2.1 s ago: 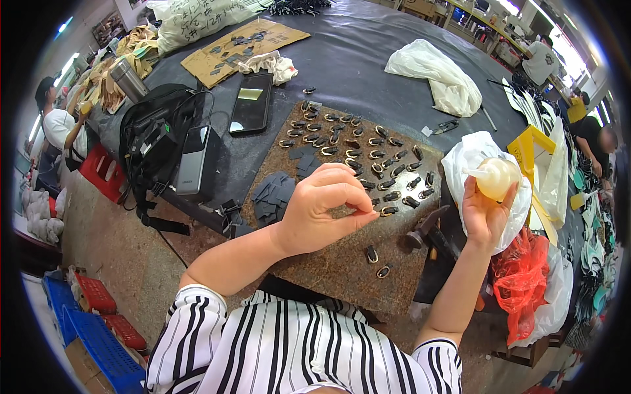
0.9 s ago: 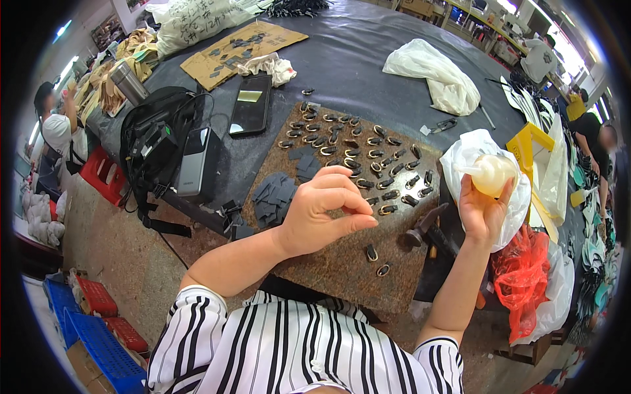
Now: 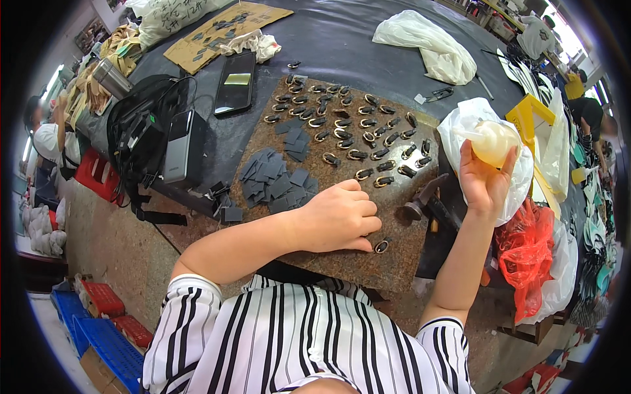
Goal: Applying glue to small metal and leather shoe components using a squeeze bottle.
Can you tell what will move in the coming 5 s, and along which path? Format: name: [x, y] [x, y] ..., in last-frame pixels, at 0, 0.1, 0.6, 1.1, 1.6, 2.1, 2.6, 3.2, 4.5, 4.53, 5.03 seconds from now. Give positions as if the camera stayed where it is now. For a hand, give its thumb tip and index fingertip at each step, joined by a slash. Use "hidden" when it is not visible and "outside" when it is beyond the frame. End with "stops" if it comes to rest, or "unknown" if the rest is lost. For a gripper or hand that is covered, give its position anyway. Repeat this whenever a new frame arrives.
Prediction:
squeeze bottle of yellow glue: [492, 142] [493, 141] [495, 151] [493, 159] [493, 197] [509, 185] [500, 187] [504, 174] [515, 156] [516, 156] [505, 155]
metal buckle with black leather tab: [364, 193] [363, 190] [361, 173] [360, 173] [358, 173] [361, 169] [361, 168] [369, 177] [294, 59] stops
left hand: [366, 247]/[371, 227] [369, 240]/[371, 223] [355, 169]/[367, 166] [355, 168]/[358, 157] [354, 169]/[354, 160] [353, 168]/[356, 163] [354, 171]/[355, 166] [355, 192]/[364, 181] [293, 65]/[289, 61] [292, 63]/[289, 59] [289, 58]/[287, 56]
right hand: [515, 150]/[501, 129] [515, 149]/[500, 127] [521, 164]/[506, 135] [513, 181]/[509, 145] [504, 209]/[512, 158] [522, 227]/[528, 164] [504, 216]/[520, 164] [520, 207]/[519, 162] [538, 176]/[527, 141] [538, 175]/[526, 141] [527, 167]/[511, 138]

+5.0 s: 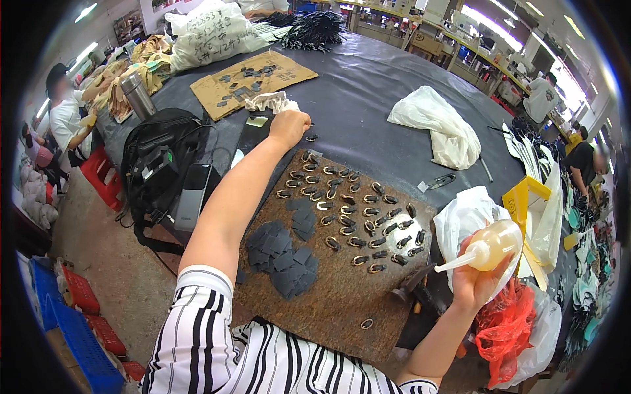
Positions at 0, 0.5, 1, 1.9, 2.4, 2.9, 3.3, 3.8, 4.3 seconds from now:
squeeze bottle of yellow glue: [492, 246] [492, 239] [487, 233] [487, 236] [487, 238] [487, 239] [487, 246] [484, 259] [475, 296]
metal buckle with black leather tab: [367, 324] [367, 324] [370, 306] [377, 268] [370, 281] [360, 260] [370, 255] stops
left hand: [308, 127]/[306, 124] [337, 165]/[338, 157] [362, 324]/[371, 314] [369, 264]/[378, 259] [365, 281]/[378, 277] [366, 265]/[371, 264] [359, 250]/[368, 251] stops
right hand: [511, 257]/[500, 230] [513, 250]/[504, 223] [508, 243]/[500, 219] [505, 247]/[497, 223] unknown

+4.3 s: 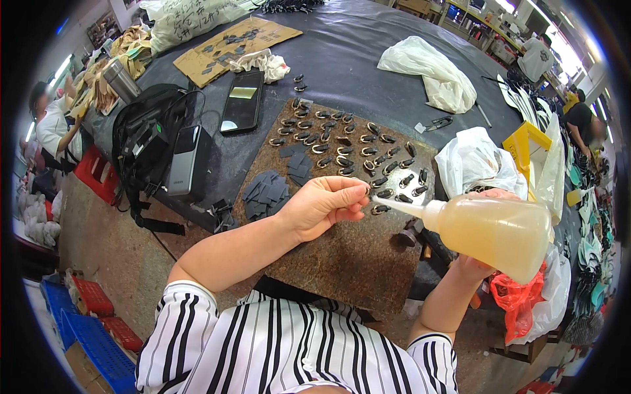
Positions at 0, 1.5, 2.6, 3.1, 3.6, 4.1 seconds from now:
squeeze bottle of yellow glue: [489, 231] [502, 225] [500, 185] [498, 182] [497, 183] [493, 183]
metal buckle with black leather tab: [369, 192] hidden [311, 79] stops
left hand: [358, 186]/[366, 186] [356, 198]/[355, 191] [302, 76]/[306, 74] [258, 68]/[264, 61] [277, 72]/[271, 67] [265, 74]/[257, 72]
right hand: [498, 238]/[508, 193] [518, 256]/[524, 191] [521, 198]/[507, 169] [518, 192]/[506, 167] [515, 188]/[500, 165] [513, 189]/[497, 168]

